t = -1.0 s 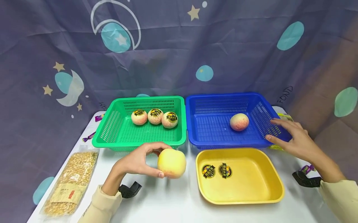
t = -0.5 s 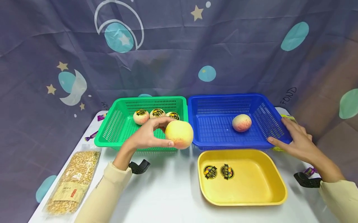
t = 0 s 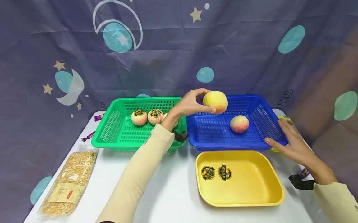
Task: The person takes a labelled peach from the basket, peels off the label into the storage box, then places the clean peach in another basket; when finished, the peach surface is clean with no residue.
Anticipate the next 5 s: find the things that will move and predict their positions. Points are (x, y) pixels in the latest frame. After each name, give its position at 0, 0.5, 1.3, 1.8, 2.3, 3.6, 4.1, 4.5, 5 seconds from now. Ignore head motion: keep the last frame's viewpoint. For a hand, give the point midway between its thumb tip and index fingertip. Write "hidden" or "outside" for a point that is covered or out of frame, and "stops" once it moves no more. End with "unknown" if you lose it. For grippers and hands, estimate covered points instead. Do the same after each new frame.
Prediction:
yellow peach: (215, 103) (222, 111) (220, 115) stops
left hand: (219, 103) (228, 110) (224, 111) (226, 108) (200, 113) (113, 132) stops

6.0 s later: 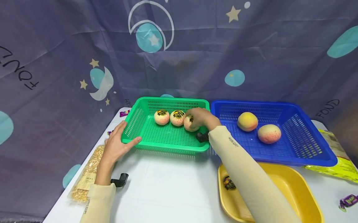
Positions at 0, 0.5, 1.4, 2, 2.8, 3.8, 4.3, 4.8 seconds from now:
pale cream peach: (191, 123) (187, 130) (179, 138) (178, 129) (191, 133) (197, 185) (198, 183) (201, 184)
round black and yellow label: (191, 119) (186, 125) (177, 137) (177, 128) (192, 130) (194, 186) (196, 181) (200, 182)
right hand: (192, 123) (186, 128) (181, 138) (181, 128) (195, 131) (199, 186) (201, 182) (202, 182)

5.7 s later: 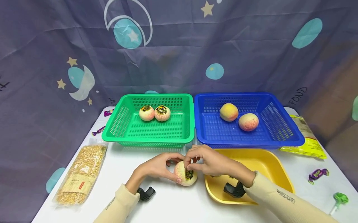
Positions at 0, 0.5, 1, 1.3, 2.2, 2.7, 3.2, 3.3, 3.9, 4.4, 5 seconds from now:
pale cream peach: (186, 173) (185, 174) (185, 173) (185, 173) (180, 173) (173, 163) (179, 136) (183, 129) (216, 111) (231, 110) (230, 122)
round black and yellow label: (189, 173) (205, 166) (222, 183) (225, 188) (223, 191) stops
right hand: (191, 170) (209, 159) (228, 181) (230, 185) (256, 156) (290, 128) stops

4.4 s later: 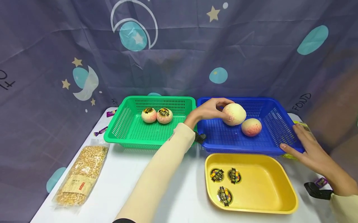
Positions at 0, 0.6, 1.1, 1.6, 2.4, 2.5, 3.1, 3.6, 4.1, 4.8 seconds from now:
pale cream peach: (234, 115) (232, 126) (229, 130) (229, 131) (222, 128) stops
left hand: (239, 112) (239, 124) (237, 128) (238, 127) (222, 118) (215, 119) (158, 120) (125, 125) stops

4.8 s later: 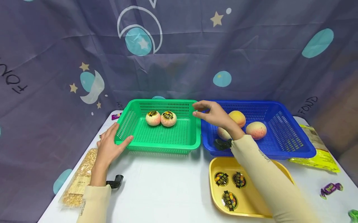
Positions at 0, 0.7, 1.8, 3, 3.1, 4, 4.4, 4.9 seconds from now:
pink-speckled peach: (168, 119) (168, 119) (168, 120) (166, 120) (165, 119) (179, 128) (185, 148) (188, 177)
round black and yellow label: (168, 115) (168, 115) (167, 117) (165, 117) (164, 116) (179, 125) (186, 145) (187, 175)
left hand: (129, 130) (129, 130) (129, 130) (129, 130) (129, 129) (133, 129) (159, 150) (176, 172)
right hand: (198, 110) (172, 108) (171, 119) (168, 120) (168, 119) (183, 127) (190, 148) (191, 177)

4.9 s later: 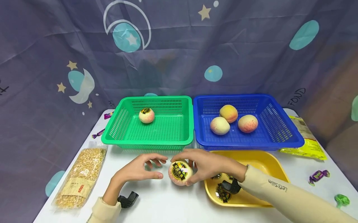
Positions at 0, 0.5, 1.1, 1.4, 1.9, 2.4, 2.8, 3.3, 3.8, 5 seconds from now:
pink-speckled peach: (181, 173) (181, 176) (184, 176) (181, 175) (182, 175) (182, 174) (182, 174) (181, 175) (176, 176) (215, 114)
round black and yellow label: (180, 171) (180, 175) (185, 177) (188, 170) (221, 164) (241, 184) (246, 189) stops
left hand: (170, 168) (180, 174) (187, 177) (185, 174) (184, 175) (184, 174) (184, 174) (184, 174) (179, 175) (219, 112)
right hand: (184, 173) (183, 179) (185, 173) (191, 166) (227, 161) (249, 183) (251, 187) (254, 188) (283, 144) (289, 128)

